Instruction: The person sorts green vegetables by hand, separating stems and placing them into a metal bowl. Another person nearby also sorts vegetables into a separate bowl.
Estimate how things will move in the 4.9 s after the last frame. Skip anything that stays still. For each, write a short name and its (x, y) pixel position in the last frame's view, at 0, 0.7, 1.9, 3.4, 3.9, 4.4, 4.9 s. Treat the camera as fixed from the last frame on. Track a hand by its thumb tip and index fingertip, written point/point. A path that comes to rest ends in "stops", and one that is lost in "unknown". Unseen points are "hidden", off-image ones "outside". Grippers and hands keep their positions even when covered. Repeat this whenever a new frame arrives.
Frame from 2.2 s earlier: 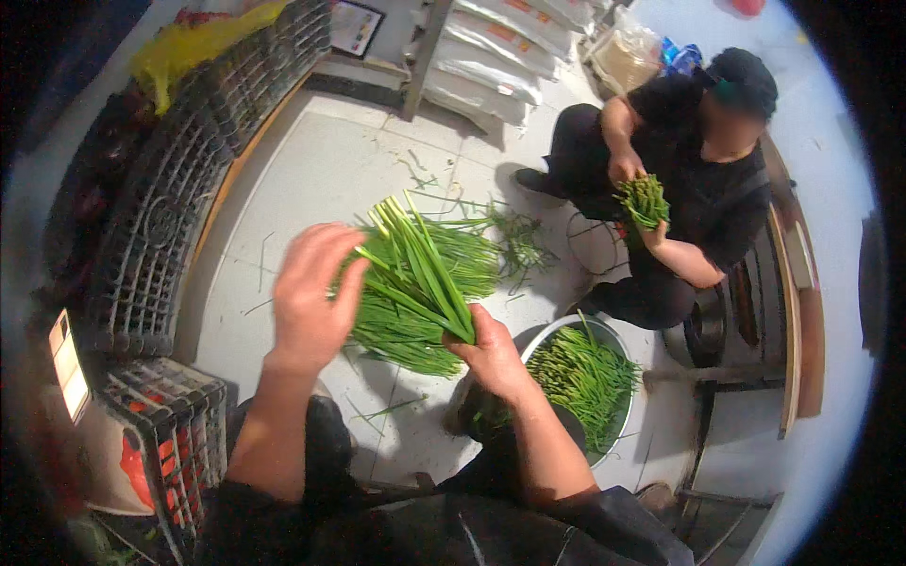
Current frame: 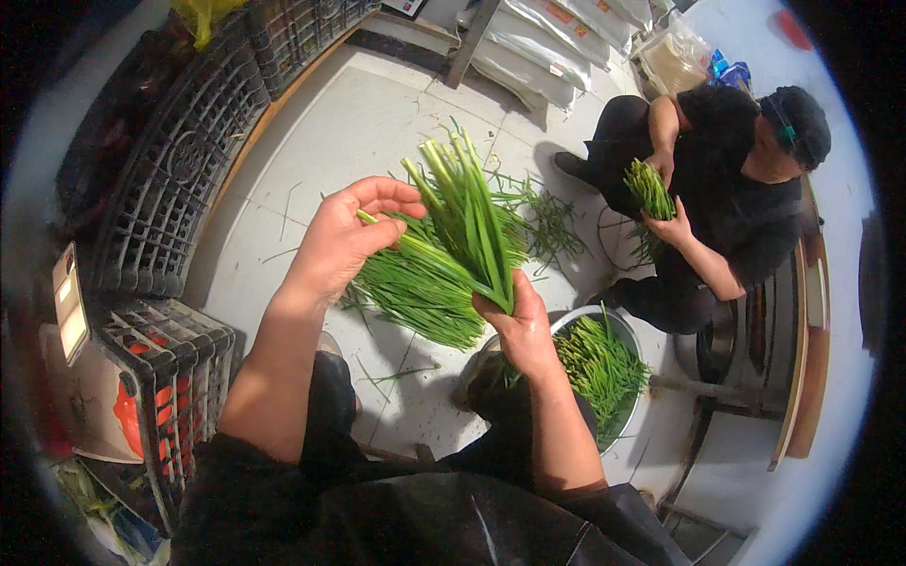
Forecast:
bunch of green chives: (478, 255) (486, 265) (411, 273) (482, 289) (491, 289) (482, 283) (477, 286)
left hand: (408, 217)/(412, 196) (418, 225)/(422, 211) (423, 221)/(424, 201) (413, 214)/(425, 206) (319, 167)/(320, 159) (423, 224)/(423, 210) (395, 218)/(399, 215)
right hand: (479, 303)/(489, 272) (473, 311)/(474, 281) (490, 262)/(484, 259) (479, 326)/(455, 315) (481, 328)/(466, 310) (467, 324)/(457, 301) (470, 333)/(464, 313)

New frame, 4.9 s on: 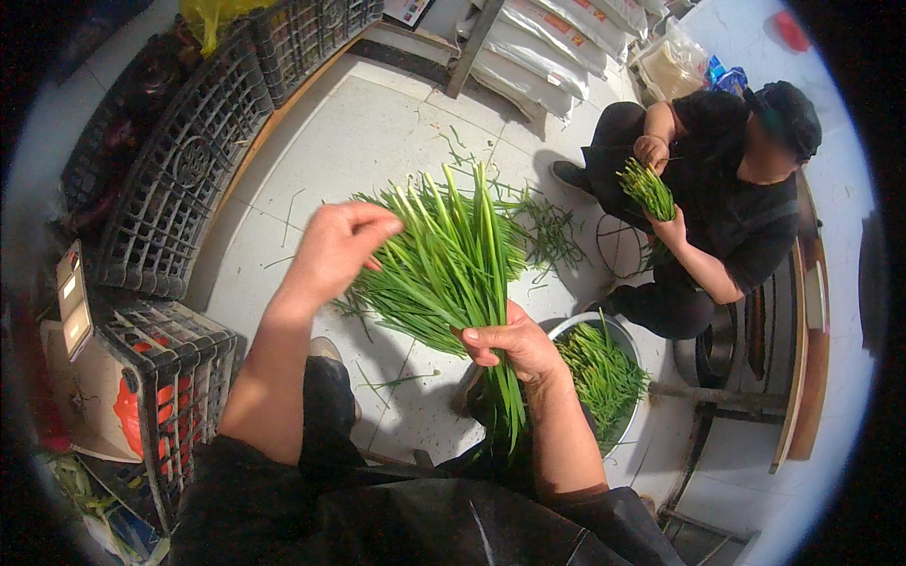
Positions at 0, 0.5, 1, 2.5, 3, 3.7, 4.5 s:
bunch of green chives: (474, 290) (479, 288) (464, 283) (443, 288) (461, 271) (488, 265) (461, 272)
left hand: (394, 224)/(398, 220) (382, 205)/(390, 203) (338, 186)/(338, 181) (323, 174)/(325, 172) (410, 228)/(423, 218) (419, 250)/(413, 231) (417, 228)/(414, 229)
right hand: (467, 335)/(462, 316) (463, 333)/(462, 309) (457, 331)/(456, 308) (455, 336)/(464, 301) (478, 305)/(492, 282) (502, 293)/(513, 268) (458, 314)/(467, 285)

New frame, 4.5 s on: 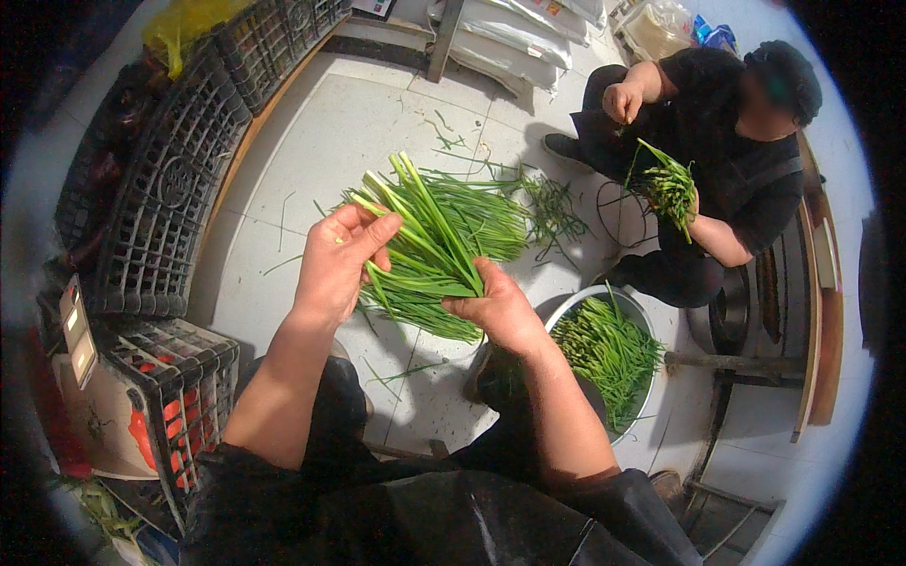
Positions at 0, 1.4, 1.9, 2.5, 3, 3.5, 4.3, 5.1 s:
bunch of green chives: (446, 259) (479, 244) (403, 268) (426, 262) (432, 261) (424, 302) (432, 304) (448, 288)
left hand: (392, 218)/(390, 221) (301, 204)/(281, 181) (400, 223)/(411, 209) (384, 212)/(396, 195) (337, 192)/(343, 187) (360, 260)/(381, 212) (363, 240)/(367, 202) (367, 239)/(378, 227)
right hand: (449, 302)/(456, 272) (468, 285)/(479, 260) (413, 307)/(430, 269) (408, 324)/(405, 302) (433, 315)/(441, 283) (462, 316)/(456, 303) (467, 315)/(464, 304) (486, 295)/(483, 287)

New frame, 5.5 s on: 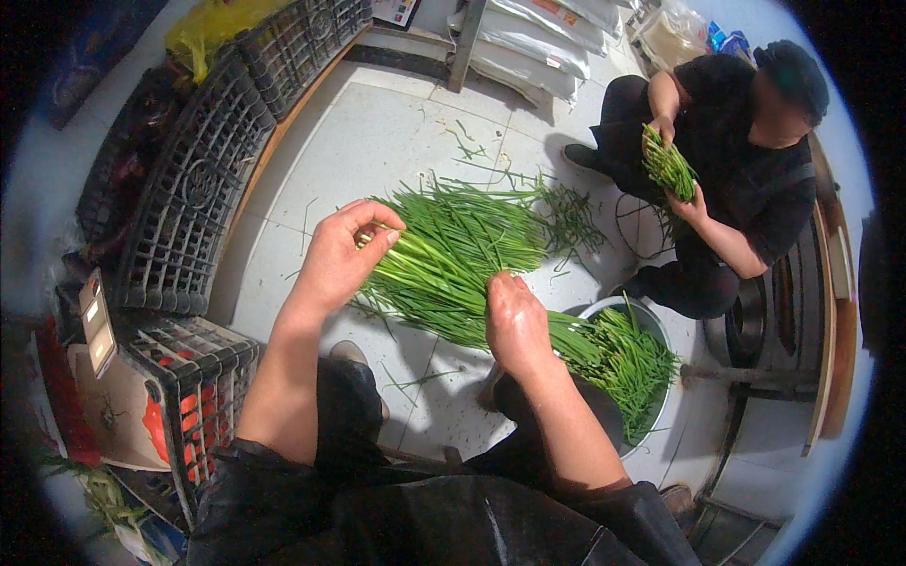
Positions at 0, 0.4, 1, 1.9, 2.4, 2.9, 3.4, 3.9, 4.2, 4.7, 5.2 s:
bunch of green chives: (464, 294) (462, 286) (454, 285) (434, 288) (446, 281) (448, 295) (453, 271) (473, 262) (495, 267) (443, 269) (445, 295)
left hand: (397, 234)/(399, 230) (345, 196)/(348, 195) (453, 245)/(470, 235) (442, 251)/(453, 227) (425, 230)/(439, 206) (373, 213)/(376, 189) (369, 203)/(361, 189) (322, 191)/(320, 205) (325, 210)/(328, 209) (443, 243)/(455, 233) (406, 216)/(446, 217)
right hand: (499, 305)/(496, 299) (503, 305)/(500, 291) (431, 329)/(429, 312) (473, 267)/(447, 278) (426, 334)/(421, 311) (452, 346)/(437, 316) (453, 321)/(467, 289) (469, 308)/(485, 281) (479, 299)/(484, 275) (456, 293)/(454, 282) (473, 266)/(469, 265)

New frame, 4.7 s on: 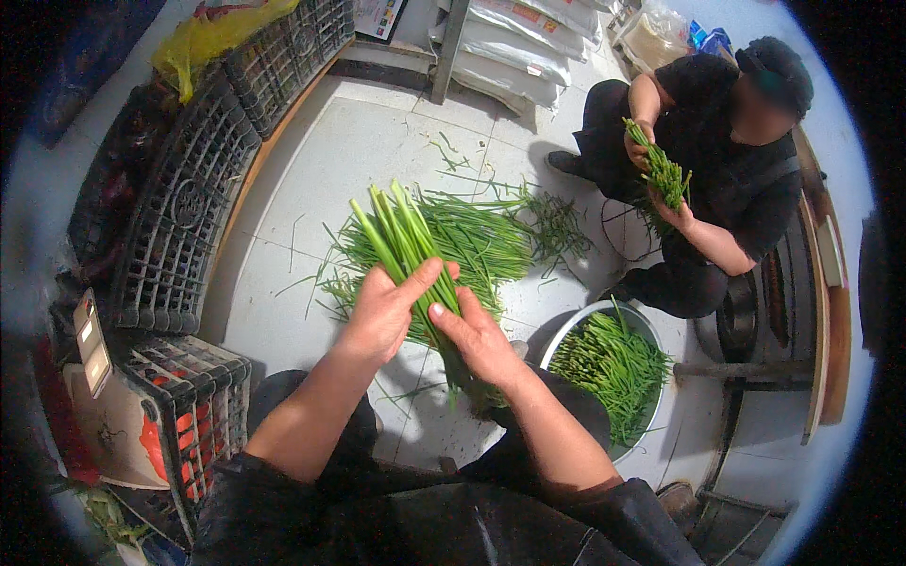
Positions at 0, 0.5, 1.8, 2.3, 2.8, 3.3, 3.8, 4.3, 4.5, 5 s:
bunch of green chives: (428, 283) (431, 309) (379, 266) (398, 287) (432, 266) (410, 275) (399, 302) (422, 280) (417, 285) (413, 286)
left hand: (426, 258)/(438, 247) (389, 232)/(429, 232) (375, 241)/(377, 226) (363, 230)/(383, 221) (270, 213)/(267, 211) (364, 232)/(382, 217) (365, 248)/(369, 208) (319, 220)/(323, 212) (356, 239)/(363, 225) (337, 236)/(343, 224)
right hand: (441, 307)/(439, 295) (457, 279)/(454, 277) (392, 322)/(403, 290) (394, 343)/(394, 315) (421, 317)/(418, 295) (413, 322)/(422, 295) (402, 360)/(397, 342) (430, 329)/(438, 307) (426, 331)/(432, 305) (429, 337)/(428, 316)

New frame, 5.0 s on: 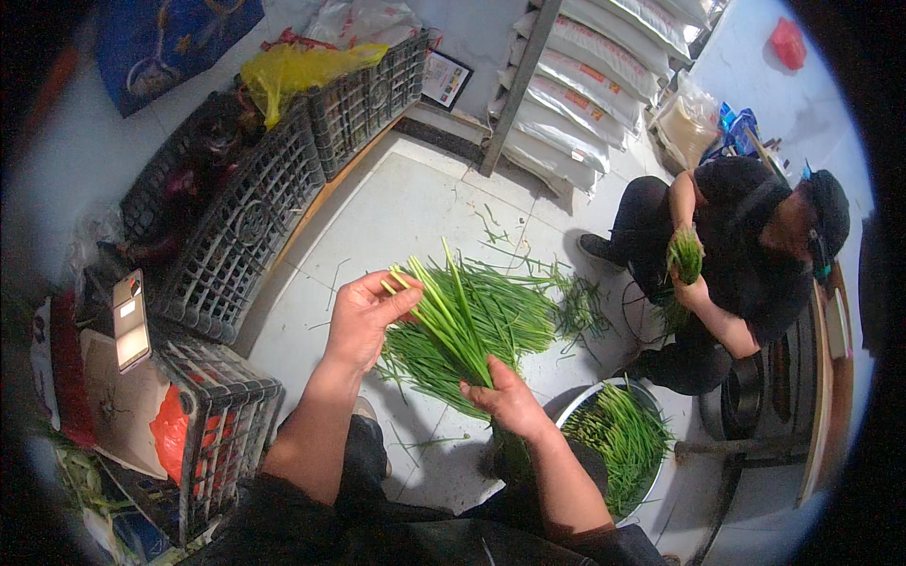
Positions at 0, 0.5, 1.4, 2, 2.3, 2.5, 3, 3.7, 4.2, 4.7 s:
bunch of green chives: (462, 342) (489, 329) (480, 328) (507, 319) (507, 315) (469, 334) (473, 364) (461, 364) (452, 345) (444, 346)
single chive stalk: hidden hidden hidden hidden hidden hidden hidden hidden (507, 340) (495, 367)
left hand: (408, 288)/(413, 280) (390, 274)/(386, 262) (429, 290)/(418, 279) (353, 262)/(356, 246) (415, 313)/(416, 268) (466, 321)/(466, 296) (492, 369)/(498, 346) (484, 356)/(485, 351) (474, 340)/(474, 341) (470, 343)/(469, 338)
right hand: (464, 389)/(466, 371) (501, 366)/(512, 348) (490, 366)/(497, 345) (496, 361)/(506, 342) (508, 353)/(521, 340) (473, 365)/(490, 343) (500, 331)/(512, 327) (576, 310)/(567, 323) (541, 320)/(550, 319) (517, 331)/(528, 329)

